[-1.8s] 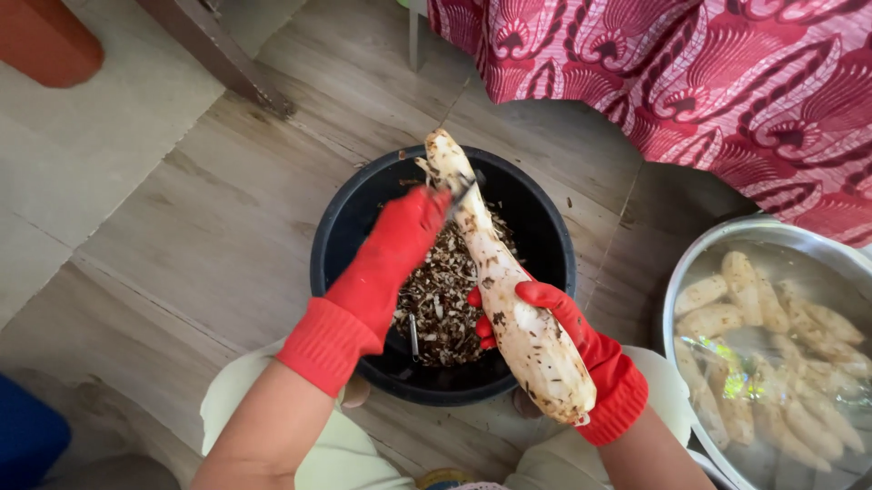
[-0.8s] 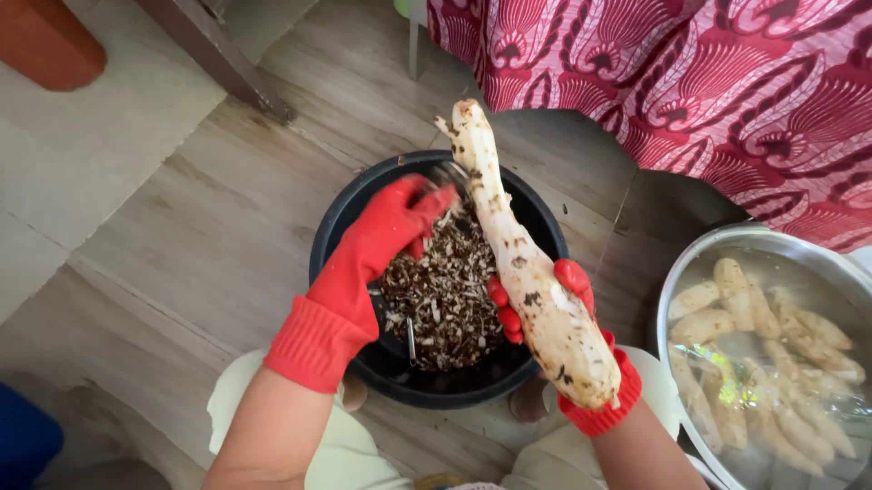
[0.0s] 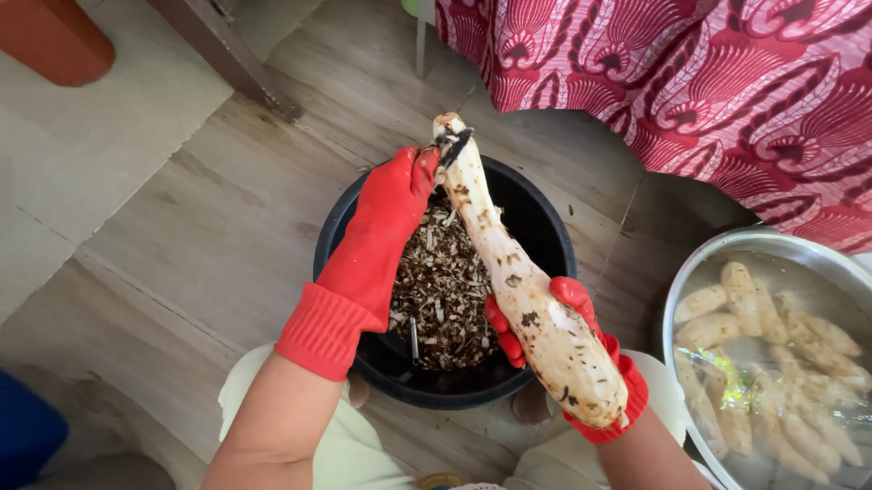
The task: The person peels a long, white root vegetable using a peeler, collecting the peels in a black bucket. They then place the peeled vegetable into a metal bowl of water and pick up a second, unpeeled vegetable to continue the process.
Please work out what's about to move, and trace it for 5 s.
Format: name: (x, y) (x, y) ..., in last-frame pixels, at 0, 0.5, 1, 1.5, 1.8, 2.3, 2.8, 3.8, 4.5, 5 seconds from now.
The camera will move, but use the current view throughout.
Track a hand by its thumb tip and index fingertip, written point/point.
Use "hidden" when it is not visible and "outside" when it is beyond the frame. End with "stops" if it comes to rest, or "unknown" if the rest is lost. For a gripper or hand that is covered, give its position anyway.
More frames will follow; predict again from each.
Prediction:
long white root vegetable: (515, 275) (519, 276) (509, 274) (528, 283) (535, 264) (550, 258) (553, 259) (537, 265) (542, 249) (508, 262)
yellow-handled peeler: (444, 162) (461, 201) (434, 156) (450, 181) (487, 228) (482, 199) (499, 210) (478, 157) (498, 224) (483, 189)
left hand: (430, 156)/(427, 166) (443, 196)/(445, 200) (430, 163)/(430, 164) (433, 178)/(437, 201) (474, 233)/(473, 237) (477, 207)/(485, 214) (490, 208)/(490, 213) (462, 159)/(453, 165) (485, 220)/(488, 230) (478, 187)/(465, 187)
right hand: (566, 271)/(492, 304) (561, 269)/(495, 300) (557, 262)/(487, 302) (585, 268)/(516, 315) (589, 249)/(516, 283) (609, 248)/(542, 279) (597, 258)/(556, 293) (596, 244)/(526, 304) (598, 234)/(531, 278) (544, 267)/(489, 296)

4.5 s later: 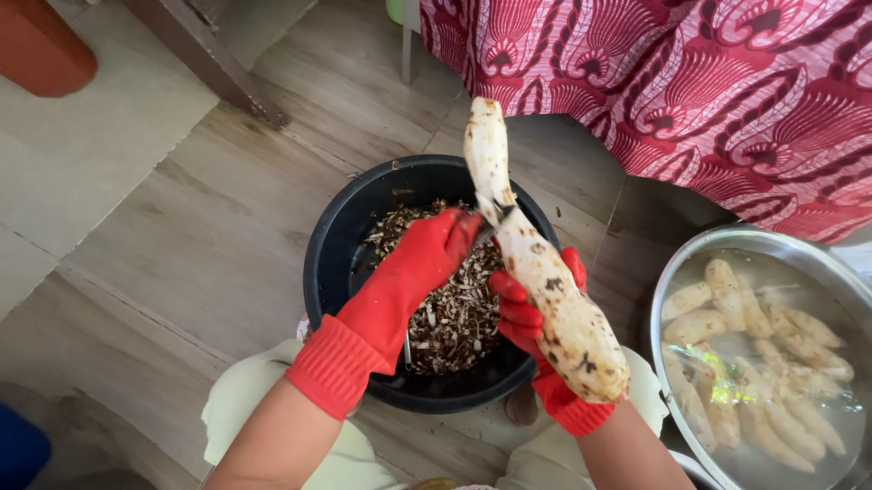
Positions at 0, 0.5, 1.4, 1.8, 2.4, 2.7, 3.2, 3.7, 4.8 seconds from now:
long white root vegetable: (529, 253) (496, 266) (487, 267) (502, 248) (492, 249) (496, 245) (482, 252) (484, 257) (510, 231)
yellow-handled peeler: (486, 229) (471, 195) (475, 215) (492, 231) (484, 215) (498, 253) (478, 232) (470, 242) hidden
left hand: (473, 225)/(477, 234) (466, 193)/(454, 192) (462, 211)/(456, 230) (476, 220)/(476, 231) (474, 205)/(464, 216) (485, 244)/(479, 270) (468, 228)/(458, 241) (459, 234)/(454, 238) (520, 345)/(482, 273)
right hand: (582, 238)/(518, 282) (531, 271)/(479, 300) (503, 269)/(453, 298) (539, 242)/(472, 283) (525, 237)/(463, 283) (522, 239)/(457, 257) (503, 271)/(469, 244) (483, 265)/(492, 225) (480, 237)/(491, 224)

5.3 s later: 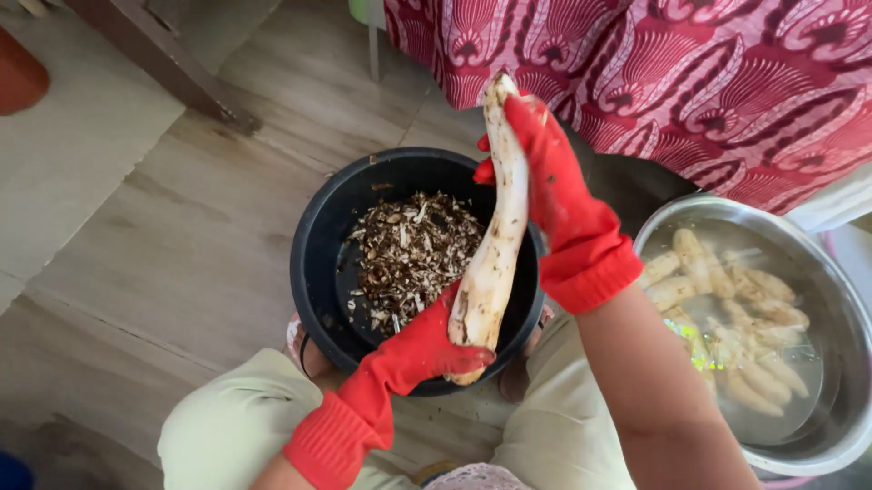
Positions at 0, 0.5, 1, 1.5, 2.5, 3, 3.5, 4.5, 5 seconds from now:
long white root vegetable: (505, 229) (485, 240) (514, 234) (499, 242) (491, 237) (484, 239) (469, 252) (476, 251) (478, 252)
yellow-handled peeler: hidden hidden (413, 253) (480, 215) (476, 207) (457, 203) (445, 175) stops
left hand: (490, 361)/(481, 279) (485, 357)/(474, 287) (422, 271)/(422, 253) (486, 225)/(480, 181) (487, 215)/(473, 170) (469, 213)/(450, 164) (462, 174)/(433, 130) (459, 179)/(449, 141) (466, 177)/(453, 139)
right hand: (508, 103)/(505, 99) (506, 173)/(483, 168) (494, 198)/(498, 199) (470, 212)/(477, 193) (461, 216)/(473, 195) (453, 217)/(465, 197) (442, 246)/(451, 219) (449, 251)/(453, 243) (452, 259)/(453, 253)

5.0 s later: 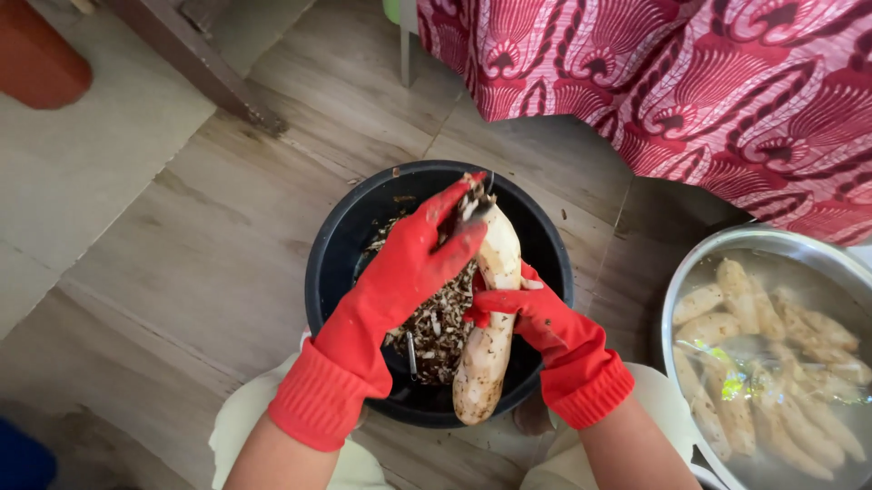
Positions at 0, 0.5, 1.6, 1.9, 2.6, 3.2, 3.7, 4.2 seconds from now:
long white root vegetable: (497, 301) (500, 261) (525, 267) (522, 269) (510, 266) (512, 267) (531, 257) (537, 252)
yellow-handled peeler: (463, 215) (454, 243) (456, 264) (435, 237) (491, 266) (489, 267) (466, 245) (450, 348)
left hand: (489, 226)/(477, 178) (477, 254)/(469, 191) (475, 278)/(443, 216) (455, 242)/(435, 218) (500, 277)/(479, 223) (500, 282)/(485, 229) (494, 265)/(468, 233) (518, 343)/(512, 292)
right hand: (469, 307)/(470, 299) (461, 269)/(468, 234) (495, 267)/(494, 231) (495, 254)/(495, 221) (489, 250)/(504, 236) (488, 252)/(500, 227) (535, 206)/(524, 210) (585, 171)/(528, 182)

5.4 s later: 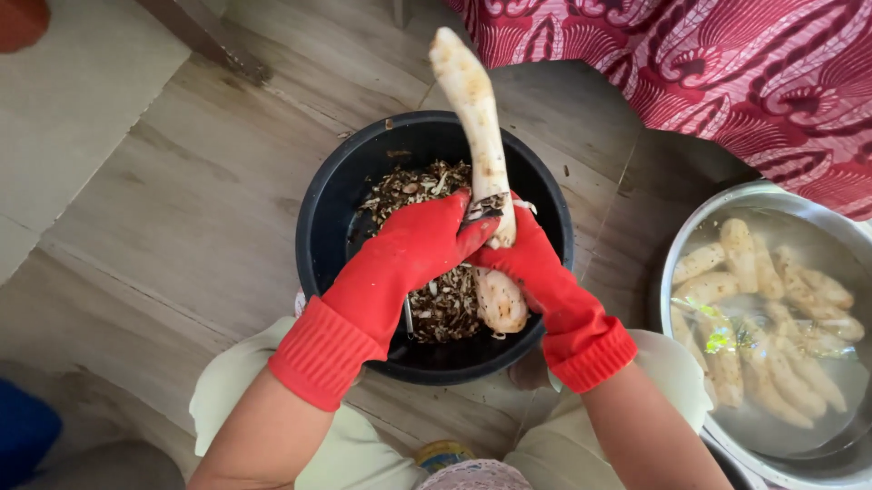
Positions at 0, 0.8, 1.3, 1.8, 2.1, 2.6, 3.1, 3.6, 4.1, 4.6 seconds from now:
long white root vegetable: (490, 184) (476, 211) (468, 220) (463, 228) (464, 230) (473, 245) (481, 243) (490, 259) (492, 269) (489, 278)
yellow-handled peeler: (476, 215) (445, 181) (440, 170) (425, 155) (423, 152) (407, 155) (416, 157) (419, 157) (395, 140) (402, 160)
left hand: (488, 226)/(465, 199) (462, 189)/(449, 154) (452, 186)/(418, 149) (437, 170)/(396, 139) (437, 162)/(397, 137) (427, 159)/(381, 129) (433, 157)/(397, 99) (441, 169)/(410, 105) (424, 142)/(412, 99) (427, 172)/(417, 113)
right hand: (443, 256)/(479, 195) (444, 282)/(459, 224) (413, 284)/(448, 209) (429, 296)/(470, 214) (429, 294)/(472, 211) (443, 302)/(476, 222) (444, 314)/(462, 243) (489, 304)/(480, 237) (525, 312)/(486, 287) (534, 328)/(478, 272)

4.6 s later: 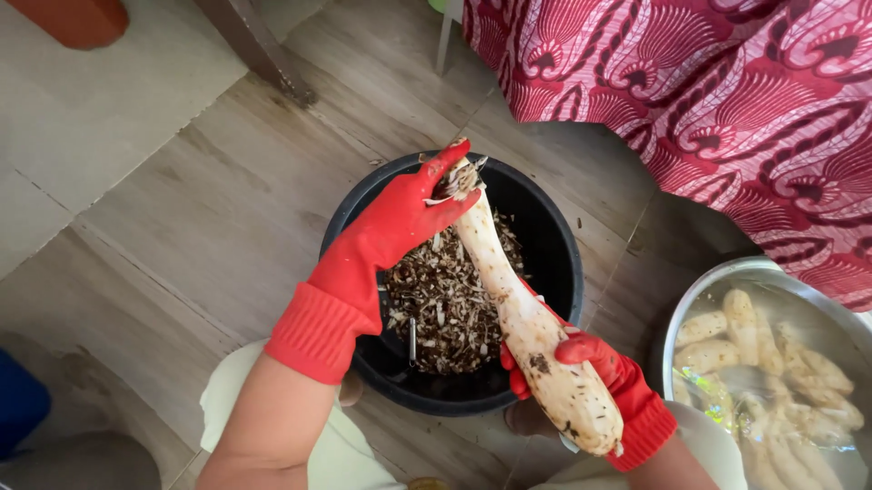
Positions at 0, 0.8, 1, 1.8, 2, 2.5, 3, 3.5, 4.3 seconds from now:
long white root vegetable: (515, 305) (539, 299) (544, 283) (559, 218) (556, 210) (596, 211) (606, 206) (614, 205) (625, 206)
yellow-handled peeler: (450, 186) (438, 189) (457, 194) (527, 269) (526, 279) (540, 331) (544, 317) (542, 323) (549, 314)
left hand: (472, 199)/(468, 148) (475, 164)/(476, 142) (485, 163)/(481, 137) (550, 282)/(526, 210) (556, 297)/(532, 219) (557, 354)/(548, 265) (562, 332)/(565, 264) (565, 341)/(566, 268) (577, 316)/(561, 269)
right hand: (556, 356)/(502, 300) (599, 353)/(538, 365) (535, 327)/(547, 364) (580, 258)/(538, 218) (580, 243)/(533, 240) (608, 228)/(554, 220) (624, 223)/(575, 211) (632, 224)/(580, 209) (641, 223)/(580, 208)

